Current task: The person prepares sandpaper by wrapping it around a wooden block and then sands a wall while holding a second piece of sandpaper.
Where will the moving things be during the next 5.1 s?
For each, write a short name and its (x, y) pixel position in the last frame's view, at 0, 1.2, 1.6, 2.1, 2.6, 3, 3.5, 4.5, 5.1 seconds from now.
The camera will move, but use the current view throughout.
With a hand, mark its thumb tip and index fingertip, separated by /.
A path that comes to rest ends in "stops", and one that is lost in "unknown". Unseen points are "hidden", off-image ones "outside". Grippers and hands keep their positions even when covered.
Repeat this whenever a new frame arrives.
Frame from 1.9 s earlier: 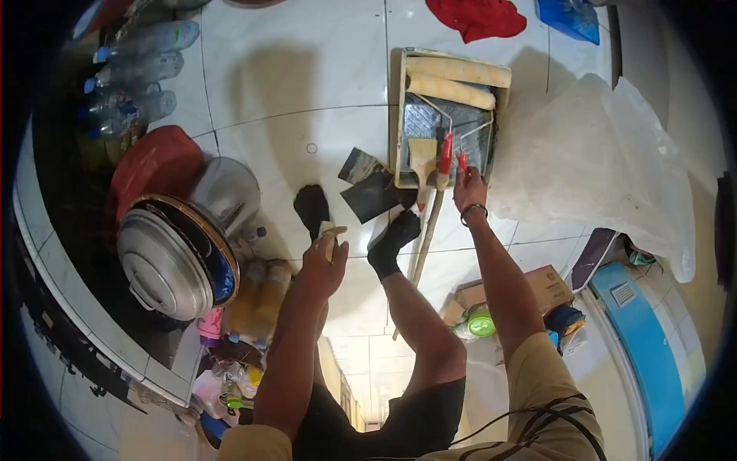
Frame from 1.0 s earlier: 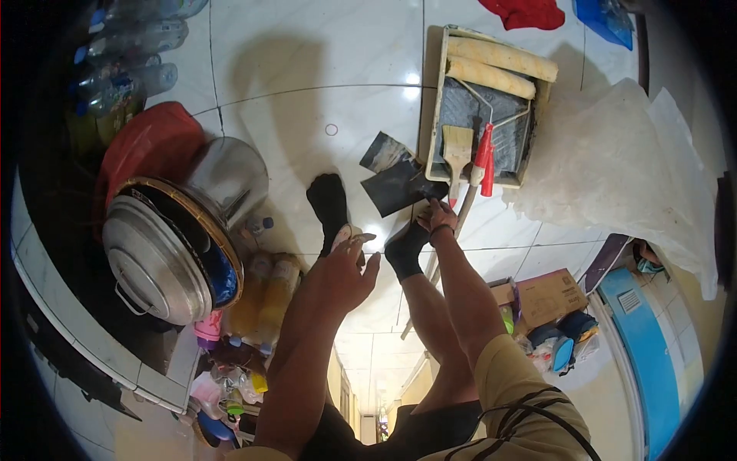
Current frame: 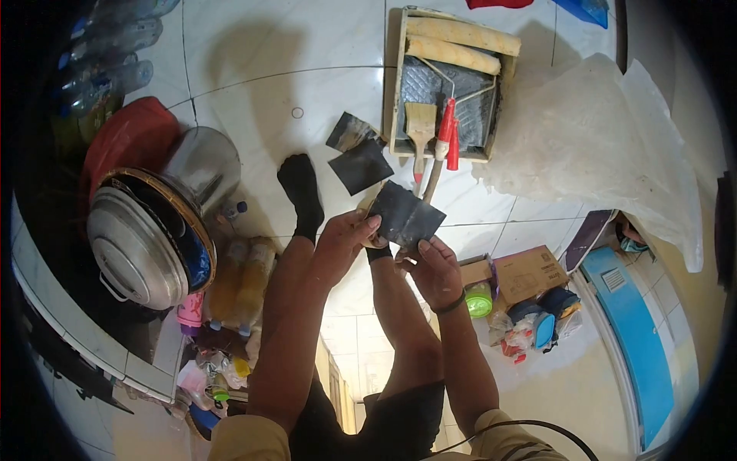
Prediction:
roll of masking tape: (366, 212) (358, 205) (356, 207) (368, 210) (358, 213) (352, 212) (357, 225) (390, 268) (354, 277)
dark sheet with wooden edge: (405, 216) (399, 207) (403, 211) (422, 212) (403, 210) (380, 207) (356, 225) (396, 253) (443, 376)
left hand: (378, 216)/(384, 218) (382, 215)/(376, 220) (383, 216)/(370, 218) (398, 221)/(381, 225) (395, 217)/(374, 231) (387, 224)/(365, 238) (379, 232)/(368, 248) (409, 252)/(403, 263) (391, 291)/(374, 283)
right hand: (423, 245)/(412, 238) (418, 236)/(409, 225) (420, 235)/(408, 220) (425, 234)/(414, 225) (420, 233)/(417, 226) (412, 230)/(408, 222) (407, 237)/(400, 227) (422, 260)/(422, 247) (450, 301)/(446, 280)

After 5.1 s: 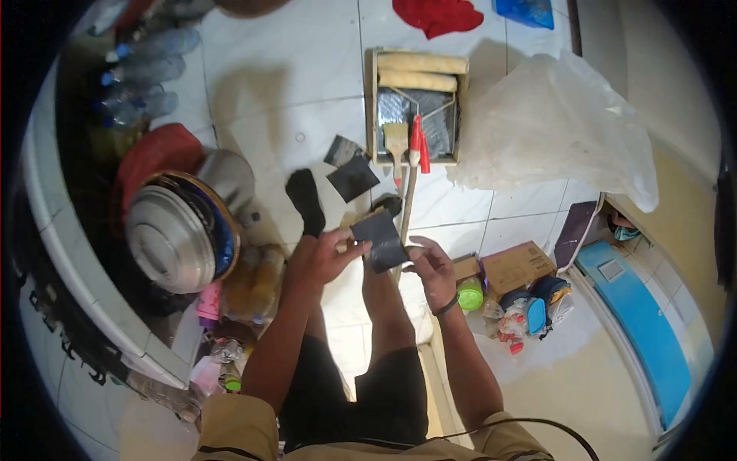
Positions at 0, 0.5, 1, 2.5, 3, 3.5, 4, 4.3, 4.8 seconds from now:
roll of masking tape: (343, 240) (321, 228) (303, 218) (289, 207) (277, 214) (299, 210) (327, 219) (321, 229) (319, 258)
dark sheet with wooden edge: (379, 241) (344, 295) (330, 216) (320, 202) (310, 208) (333, 210) (359, 227) (355, 236) (355, 263)
black sandpaper sheet: (352, 179) (352, 179) (352, 179) (331, 187) (299, 193) (321, 194) (360, 207) (398, 228) (432, 255)
dark sheet with white smears: (343, 152) (343, 152) (343, 152) (343, 152) (340, 159) (380, 141) (396, 126) stops
left hand: (370, 247)/(359, 247) (340, 308)/(319, 312) (327, 226)/(313, 237) (314, 210)/(305, 217) (305, 214)/(296, 221) (325, 215)/(314, 222) (356, 235)/(342, 232) (345, 244)/(330, 242) (350, 275)/(334, 274)
right hand: (414, 253)/(411, 240) (365, 299)/(362, 295) (370, 192)/(374, 197) (347, 165)/(346, 165) (347, 156)/(357, 142) (391, 137)/(400, 141) (381, 202)/(379, 205) (413, 223)/(415, 227) (455, 254)/(453, 254)

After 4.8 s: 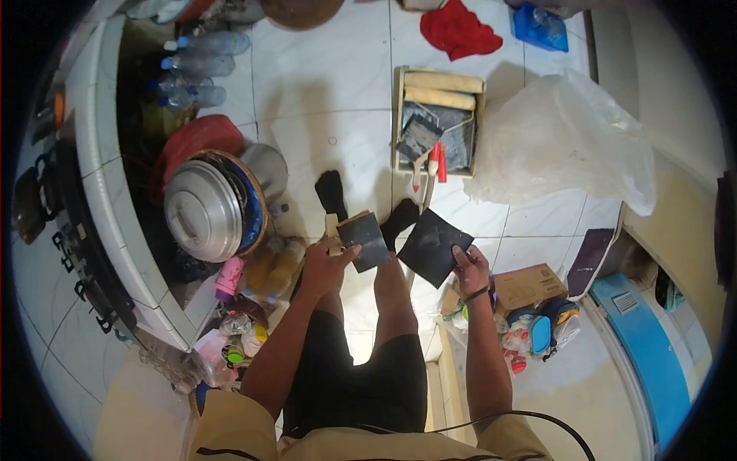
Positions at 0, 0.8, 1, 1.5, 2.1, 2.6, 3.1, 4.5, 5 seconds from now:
roll of masking tape: (333, 232) (290, 450) outside hidden hidden hidden hidden hidden hidden
dark sheet with wooden edge: (363, 241) (231, 449) (170, 459) hidden hidden hidden hidden hidden hidden
black sandpaper sheet: (434, 247) (480, 335) (495, 368) hidden hidden hidden hidden hidden hidden
left hand: (357, 249)/(344, 249) (218, 445)/(249, 450) (149, 451)/(183, 460) unknown
right hand: (456, 249)/(455, 249) (529, 353)/(528, 330) (548, 392)/(552, 365) unknown

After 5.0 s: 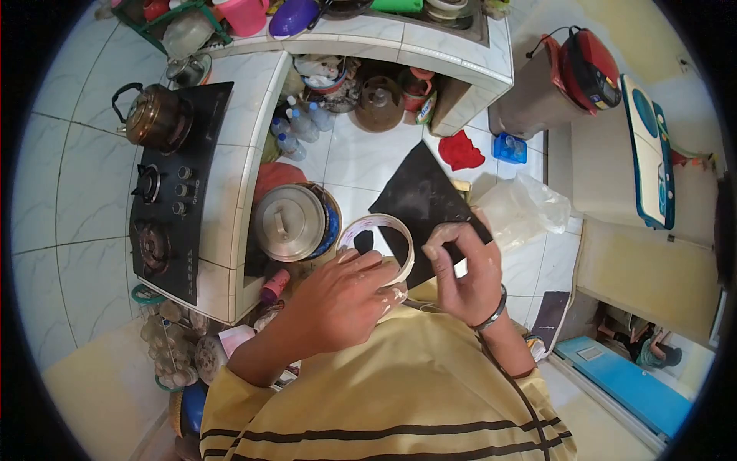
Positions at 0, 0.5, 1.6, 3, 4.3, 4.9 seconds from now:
roll of masking tape: (375, 250) (375, 251) (378, 260) (382, 257) (375, 282) (370, 293)
dark sheet with wooden edge: (419, 305) (416, 307) (410, 316) (417, 313) (396, 345) (402, 354)
black sandpaper sheet: (426, 209) (425, 217) (421, 230) (424, 227) (405, 245) (408, 258)
left hand: (393, 306)/(393, 293) (386, 307)/(386, 296) (386, 316)/(392, 304) (390, 313)/(393, 305) (377, 350)/(384, 330) (369, 357)/(378, 337)
right hand: (437, 248)/(438, 245) (431, 257)/(429, 250) (416, 273)/(421, 267) (423, 269)/(428, 263) (412, 301)/(405, 283) (404, 308)/(399, 297)

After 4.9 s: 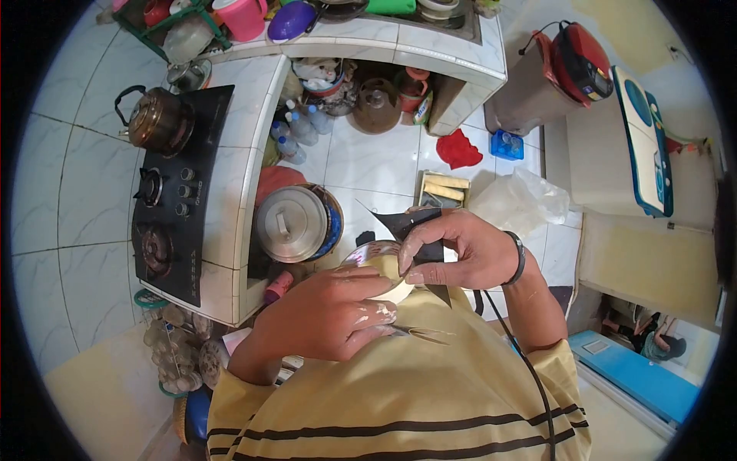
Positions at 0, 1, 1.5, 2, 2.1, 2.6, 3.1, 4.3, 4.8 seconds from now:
roll of masking tape: (378, 270) (363, 243) (363, 245) (361, 245) (361, 245) (359, 242) (357, 241) (373, 263) (354, 252)
dark sheet with wooden edge: (412, 332) (414, 302) (414, 304) (411, 305) (412, 305) (411, 304) (410, 301) (412, 329) (382, 309)
black sandpaper sheet: (415, 232) (415, 210) (415, 213) (410, 214) (410, 213) (407, 208) (406, 204) (403, 223) (409, 210)
left hand: (378, 337)/(387, 315) (380, 306)/(380, 293) (380, 308)/(381, 296) (381, 307)/(381, 294) (380, 307)/(380, 296) (375, 303)/(377, 294) (378, 303)/(378, 290) (373, 334)/(376, 312) (369, 317)/(367, 295)
right hand: (412, 281)/(407, 270) (415, 258)/(413, 247) (414, 261)/(412, 250) (409, 260)/(409, 252) (407, 259)/(409, 251) (406, 254)/(407, 245) (407, 255)/(407, 246) (405, 289)/(397, 262) (436, 240)/(424, 206)

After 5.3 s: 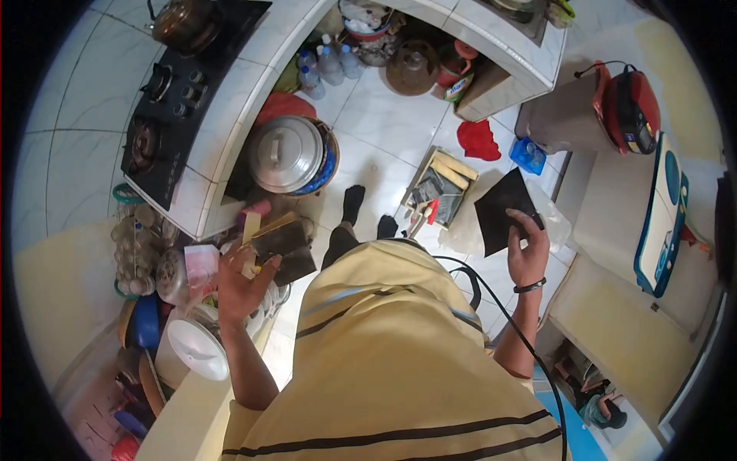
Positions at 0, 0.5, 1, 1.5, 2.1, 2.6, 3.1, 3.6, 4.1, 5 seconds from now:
roll of masking tape: (250, 234) (264, 317) (272, 324) (256, 383) (282, 452) (322, 454) (311, 455) outside (297, 458) outside
dark sheet with wooden edge: (282, 249) (293, 309) (301, 311) (265, 368) (269, 443) (309, 448) (299, 451) (303, 459) (288, 456) outside
black sandpaper sheet: (507, 211) (487, 238) (497, 240) (426, 219) (197, 403) (235, 450) (239, 455) (238, 447) (249, 454) outside
left hand: (271, 261)/(261, 258) (288, 320)/(283, 308) (294, 321)/(290, 307) (266, 377)/(261, 367) (273, 447)/(273, 444) (312, 451)/(316, 447) (301, 453)/(304, 450) outside/(307, 458) (289, 456)/(291, 455) outside
right hand: (518, 231)/(512, 214) (497, 248)/(490, 236) (506, 249)/(502, 238) (442, 216)/(430, 205) (205, 413)/(198, 410) (229, 448)/(230, 451) (236, 455)/(234, 453) (240, 447)/(237, 445) (246, 453)/(246, 452) outside

